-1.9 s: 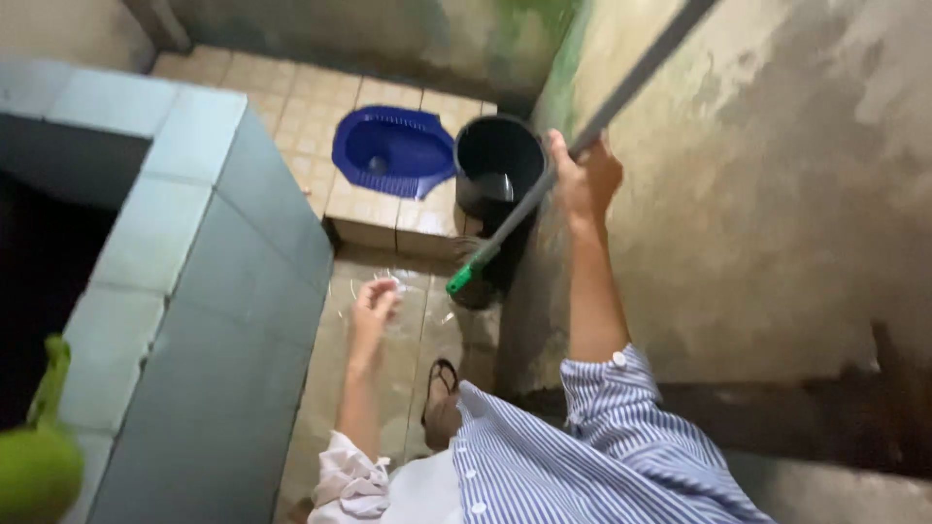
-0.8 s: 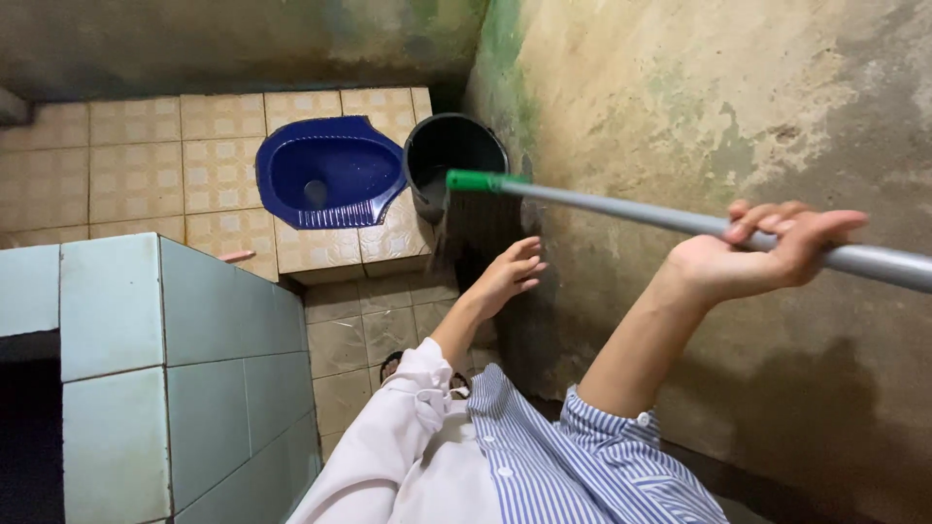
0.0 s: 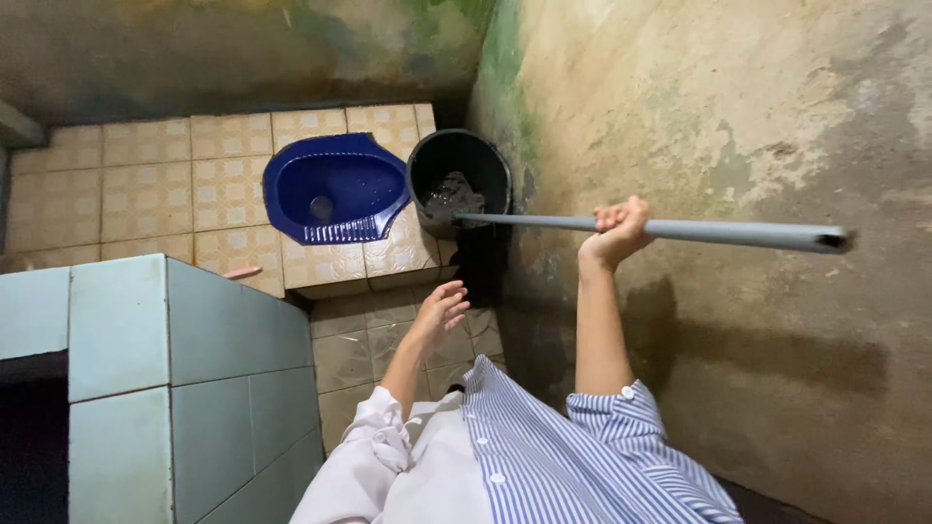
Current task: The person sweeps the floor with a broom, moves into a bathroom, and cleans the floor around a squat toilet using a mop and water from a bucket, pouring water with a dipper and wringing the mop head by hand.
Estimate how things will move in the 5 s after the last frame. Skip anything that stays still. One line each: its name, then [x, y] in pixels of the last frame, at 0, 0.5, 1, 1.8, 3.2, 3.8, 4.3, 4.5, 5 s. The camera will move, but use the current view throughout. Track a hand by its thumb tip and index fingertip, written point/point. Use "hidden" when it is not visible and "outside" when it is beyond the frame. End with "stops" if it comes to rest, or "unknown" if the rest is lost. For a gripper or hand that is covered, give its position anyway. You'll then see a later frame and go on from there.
mop with grey handle and green head: [575, 223] [556, 270] [614, 308] [589, 275] [276, 213] stops
left hand: [457, 294]/[461, 283] [448, 310]/[451, 300] [462, 327]/[464, 316] [502, 338]/[502, 324] [300, 463]/[281, 447] outside outside outside outside
right hand: [638, 200]/[629, 222] [603, 254]/[594, 272] [683, 300]/[674, 319] [582, 279]/[589, 263] [277, 454]/[255, 453] outside outside outside outside

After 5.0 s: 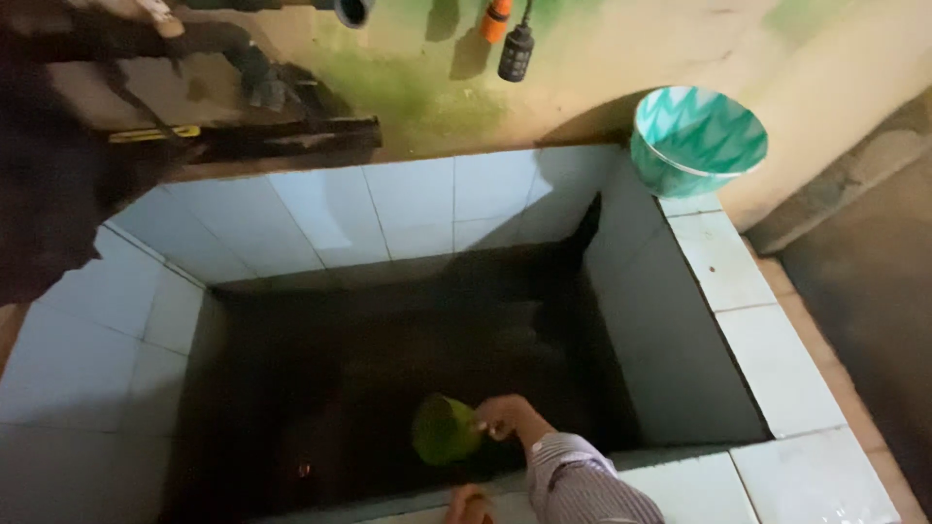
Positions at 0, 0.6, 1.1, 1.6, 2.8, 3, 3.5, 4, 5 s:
lime green plastic water dipper: [444, 429] [494, 374] outside outside outside [681, 456] [676, 431] stops
left hand: [491, 484]/[492, 478] [473, 496]/[475, 483] outside outside outside outside outside outside outside
right hand: [474, 432]/[467, 426] [584, 460]/[561, 423] outside outside outside outside outside outside unknown

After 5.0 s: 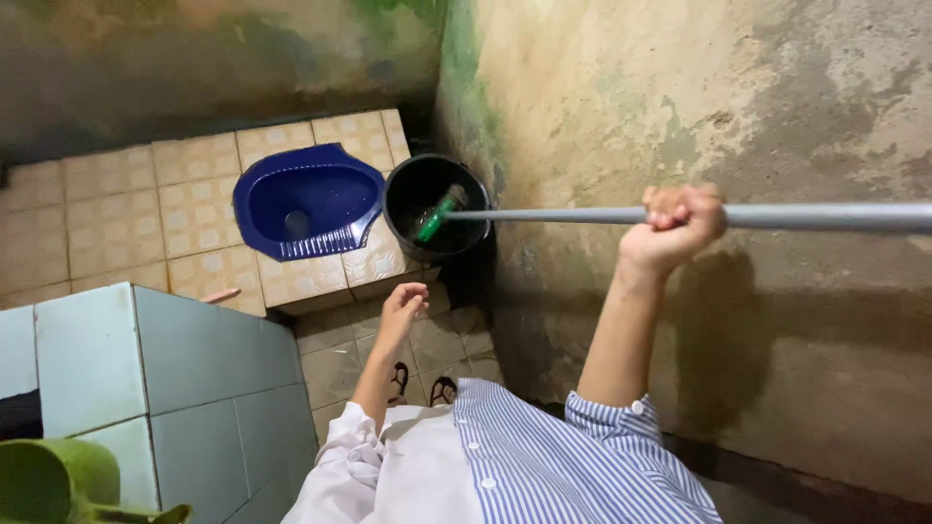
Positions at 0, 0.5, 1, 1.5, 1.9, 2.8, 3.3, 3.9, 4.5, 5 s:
mop with grey handle and green head: [590, 215] [545, 232] [566, 207] [575, 225] [624, 294] [606, 279] [580, 261] [594, 235] [644, 343] [721, 422]
left hand: [419, 296]/[423, 287] [412, 291]/[415, 283] [388, 289]/[393, 280] [406, 280]/[411, 273] [461, 242]/[459, 240] [519, 263]/[523, 270] [438, 191]/[456, 176] [393, 194]/[386, 155] [452, 249]/[462, 211] [488, 336]/[483, 287]
right hand: [697, 195]/[687, 222] [579, 213]/[575, 229] [649, 189]/[640, 210] [674, 219]/[647, 242] [833, 381]/[763, 377] [587, 245]/[579, 269] [597, 231]/[585, 252] [632, 205]/[616, 230] [691, 343]/[672, 362] [789, 459]/[770, 481]

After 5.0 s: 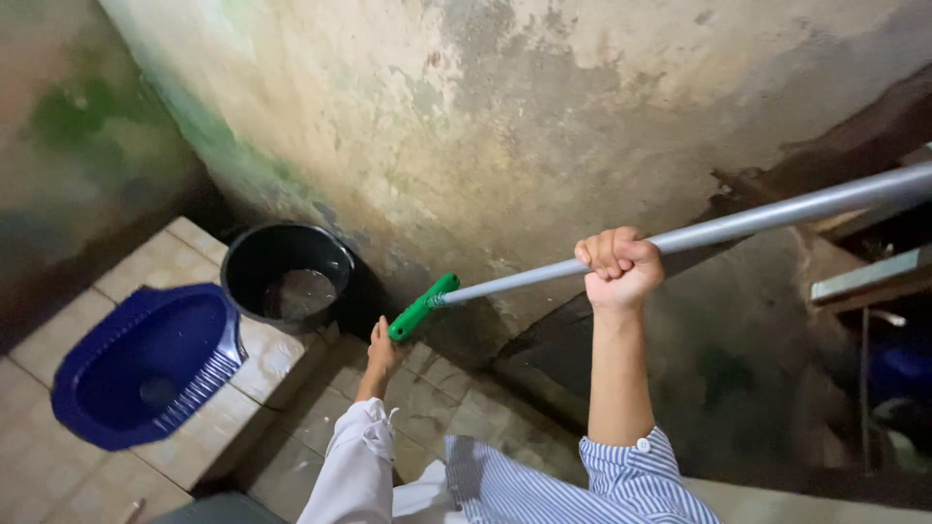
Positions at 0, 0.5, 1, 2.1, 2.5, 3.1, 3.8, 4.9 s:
mop with grey handle and green head: [597, 262] [546, 254] [370, 258] [274, 213] [301, 197] [343, 193] [318, 220] [370, 136]
left hand: [416, 341]/[381, 308] [449, 405]/[406, 372] [405, 439]/[352, 406] [432, 346]/[412, 316] [469, 328]/[425, 284] [531, 303]/[516, 267] [515, 336]/[497, 299] [480, 246]/[457, 201]
right hand: [628, 244]/[632, 267] [514, 268]/[533, 281] [368, 293]/[378, 303] [450, 230]/[431, 244] [502, 242]/[449, 268] [529, 231]/[507, 217] [523, 280]/[488, 275] [403, 291]/[399, 278]

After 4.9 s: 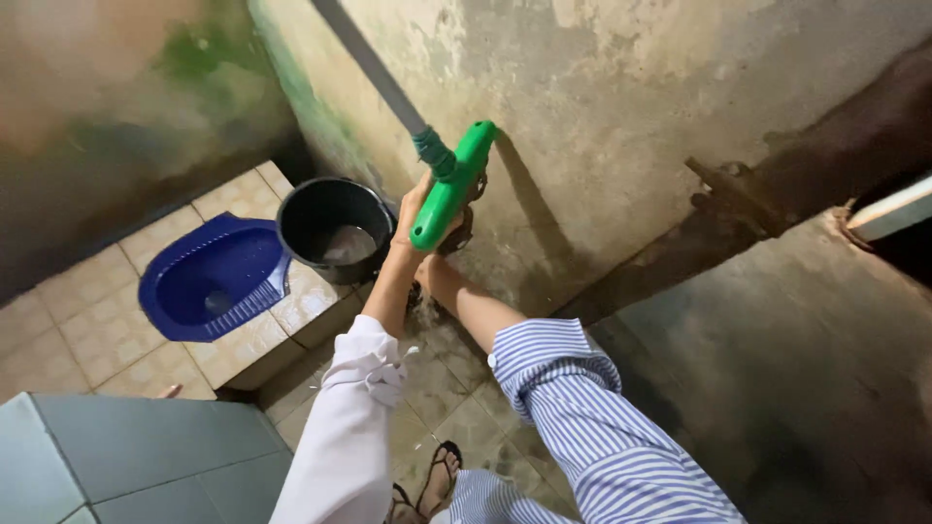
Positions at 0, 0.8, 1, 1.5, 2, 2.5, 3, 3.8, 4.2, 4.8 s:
mop with grey handle and green head: [390, 90] [333, 101] [306, 128] [325, 266] [431, 352] [645, 397] [806, 344] outside outside outside
left hand: [461, 212]/[446, 162] [459, 242]/[446, 200] [447, 258]/[441, 229] [473, 346]/[470, 314] [486, 413]/[493, 359] [716, 411]/[708, 418] outside outside outside outside
right hand: [409, 253]/[407, 239] [422, 284]/[415, 271] [464, 315]/[448, 308] [371, 313]/[386, 281] [524, 407]/[534, 405] [680, 464]/[686, 457] [768, 432]/[776, 432] [910, 427]/[921, 436] outside outside

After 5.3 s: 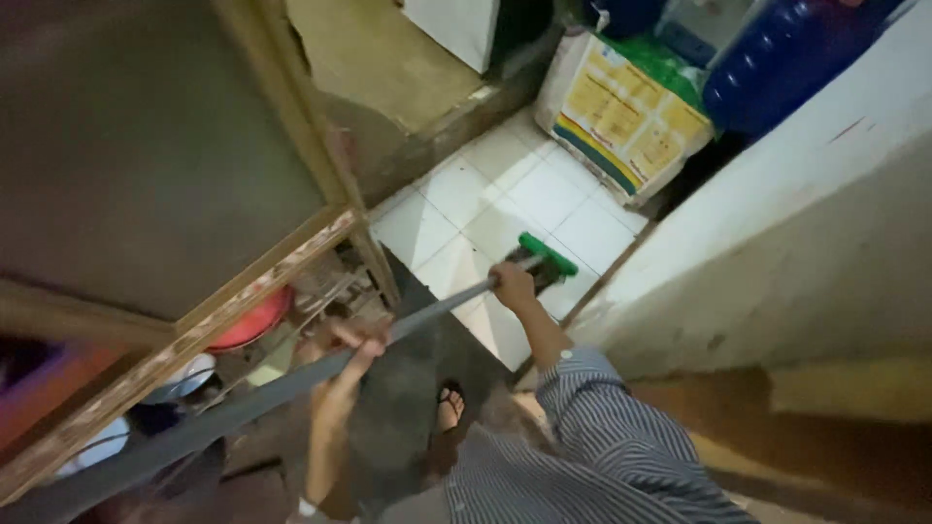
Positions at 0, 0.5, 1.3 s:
mop with grey handle and green head: [408, 325] [531, 248] [553, 158]
left hand: [373, 346]/[361, 355] [546, 298]/[540, 287] [559, 201]/[557, 194]
right hand: [490, 286]/[489, 278] [508, 274]/[517, 270] [539, 182]/[545, 181]

